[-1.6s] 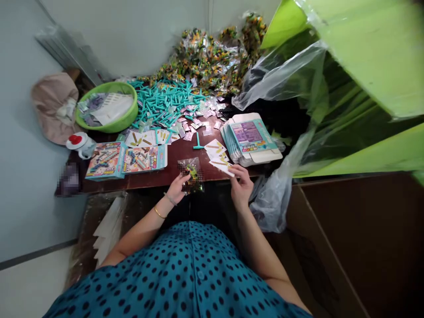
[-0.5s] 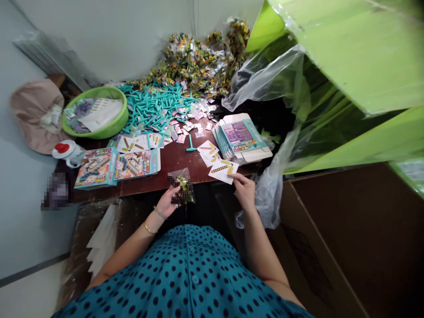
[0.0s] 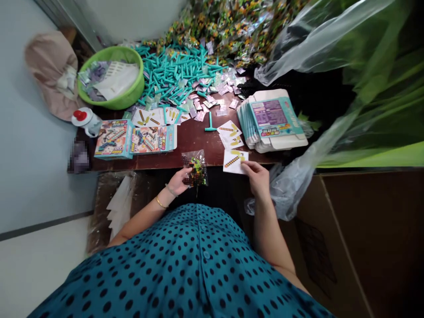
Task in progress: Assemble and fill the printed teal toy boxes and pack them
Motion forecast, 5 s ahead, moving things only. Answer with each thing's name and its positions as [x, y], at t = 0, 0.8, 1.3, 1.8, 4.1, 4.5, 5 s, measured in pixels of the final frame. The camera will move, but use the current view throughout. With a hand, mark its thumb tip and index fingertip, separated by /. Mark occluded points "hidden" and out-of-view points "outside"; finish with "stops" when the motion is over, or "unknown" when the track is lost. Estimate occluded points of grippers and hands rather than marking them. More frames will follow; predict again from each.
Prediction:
printed teal toy box: [153, 139] [153, 139] [152, 139] [166, 150] [169, 150] [169, 148] [170, 145]
clear bag of colorful bricks: [195, 168] [205, 156] [218, 151] [218, 155] [176, 149] [176, 147] hidden
white instruction card: [236, 161] [213, 165] [227, 161] [226, 166] [211, 149] [229, 130] [229, 130]
black studded baseplate: hidden hidden hidden hidden [193, 153] [194, 154] [175, 154]
left hand: [193, 169]/[197, 169] [209, 163]/[208, 160] [188, 153]/[181, 137] [155, 159]/[161, 159] [150, 155]/[157, 155] [151, 152]/[158, 152] [158, 154]/[163, 152]
right hand: [243, 163]/[242, 162] [213, 166]/[228, 150] [225, 164]/[223, 161] [224, 168]/[223, 165] [217, 155]/[210, 146] [208, 159]/[207, 145] [191, 158]/[181, 150]

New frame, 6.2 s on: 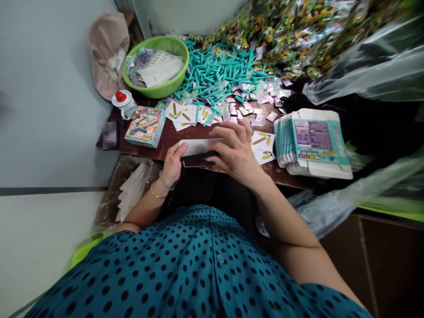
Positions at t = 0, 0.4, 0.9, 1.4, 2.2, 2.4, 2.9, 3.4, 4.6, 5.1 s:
printed teal toy box: [199, 150] [196, 145] [202, 146] [197, 148] [205, 145] [144, 117] [133, 120] stops
printed teal toy box: [319, 141] [319, 141] [319, 141] [319, 141] [319, 141] [319, 141] [321, 138] [226, 152] [213, 186] [212, 187]
left hand: [185, 142]/[188, 144] [183, 135]/[187, 136] [192, 146]/[192, 136] [198, 141]/[200, 130] [187, 158]/[183, 146] [150, 137]/[139, 121] [174, 145]/[169, 131] [215, 162]/[214, 149] [192, 160]/[193, 149] [205, 166]/[209, 155]
right hand: [203, 159]/[202, 152] [198, 162]/[197, 153] [226, 141]/[211, 135] [206, 147]/[199, 138] [227, 148]/[233, 126] [246, 159]/[246, 148] [295, 153]/[307, 149] [237, 182]/[229, 175] [233, 169]/[228, 169] [230, 162]/[227, 157]

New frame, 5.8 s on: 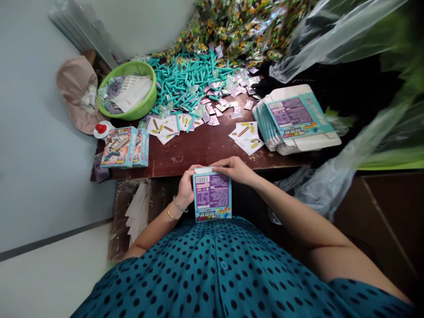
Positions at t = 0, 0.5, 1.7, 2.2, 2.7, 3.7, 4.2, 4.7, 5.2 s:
printed teal toy box: [213, 194] [213, 194] [212, 156] [199, 154] [184, 159] [179, 171] [185, 163] [192, 161] [189, 164]
white instruction card: [246, 131] [246, 131] [246, 131] [246, 131] [246, 131] [246, 131] [246, 131] [241, 139] [227, 154]
left hand: [196, 171]/[202, 168] [198, 177]/[199, 174] [172, 162]/[175, 157] [218, 174]/[218, 157] [180, 164]/[183, 157] [177, 173]/[181, 163] [175, 169]/[180, 160] [185, 169]/[189, 160] [183, 170]/[187, 161]
right hand: [212, 169]/[208, 167] [218, 178]/[212, 165] [197, 183]/[192, 166] [223, 171]/[217, 163] [227, 129]/[225, 127] [220, 171]/[215, 168] [216, 143]/[212, 138] [235, 152]/[236, 144] [224, 171]/[221, 165]

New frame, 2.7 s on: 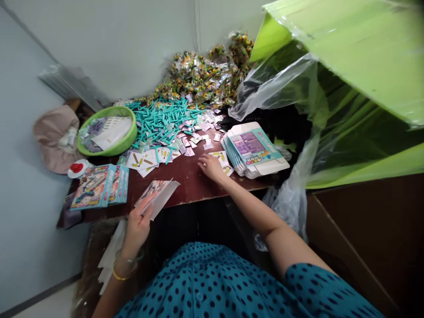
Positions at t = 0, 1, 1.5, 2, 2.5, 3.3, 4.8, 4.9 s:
printed teal toy box: [156, 198] [156, 206] [159, 199] [166, 197] [164, 199] [161, 202] [161, 182] [161, 182]
white instruction card: [219, 159] [219, 159] [219, 159] [215, 167] [204, 182] [166, 204] hidden hidden
left hand: [155, 202]/[159, 193] [150, 213]/[157, 200] [149, 208]/[155, 197] [159, 207]/[165, 196] [157, 208]/[163, 197] [148, 207]/[159, 197] unknown
right hand: [201, 160]/[200, 158] [199, 201]/[194, 198] [190, 176]/[187, 170] [212, 180]/[212, 172] [204, 200]/[201, 194] [174, 210]/[171, 207] [210, 162]/[208, 159] [210, 160]/[208, 157]

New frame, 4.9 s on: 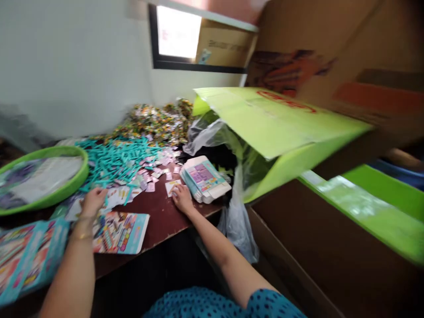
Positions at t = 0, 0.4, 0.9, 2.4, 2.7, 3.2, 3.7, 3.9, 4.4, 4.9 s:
teal T-shaped tool: hidden [179, 206] [180, 229] [165, 210] hidden hidden hidden hidden hidden hidden
black studded baseplate: hidden hidden hidden [158, 205] [162, 212] [163, 217] [163, 216] [160, 212] [156, 217] [157, 219]
clear bag of colorful bricks: hidden hidden hidden hidden hidden hidden hidden [171, 146] [175, 219] [162, 219]
left hand: [107, 192]/[108, 197] [184, 213]/[183, 213] [186, 233]/[190, 241] [164, 209]/[165, 212] [166, 221]/[166, 217] [167, 221]/[170, 222] [166, 219]/[169, 220] [166, 217]/[167, 217] [164, 228]/[163, 220] unknown
right hand: [173, 195]/[171, 192] [184, 218]/[181, 210] [186, 248]/[181, 251] [167, 235]/[163, 227] [157, 180]/[155, 180] [151, 153]/[151, 152] unknown

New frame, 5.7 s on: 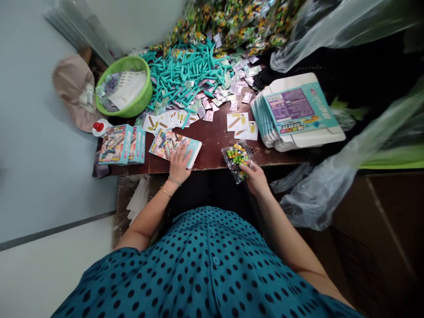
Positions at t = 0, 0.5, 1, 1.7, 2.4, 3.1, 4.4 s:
printed teal toy box: [174, 148] [178, 145] [178, 145] [186, 150] [191, 140] [211, 177] [219, 193]
clear bag of colorful bricks: [238, 158] [202, 157] [212, 156] [216, 159] [197, 152] hidden hidden
left hand: [199, 169]/[200, 157] [185, 155]/[188, 147] [194, 153]/[195, 147] [201, 165]/[202, 155] [185, 144]/[190, 145] [190, 154]/[197, 145] [212, 205]/[208, 180]
right hand: [240, 165]/[242, 163] [203, 160]/[203, 158] [214, 160]/[211, 155] [213, 160]/[210, 155] [198, 156]/[198, 145] [226, 162]/[224, 163] [221, 201]/[215, 197]

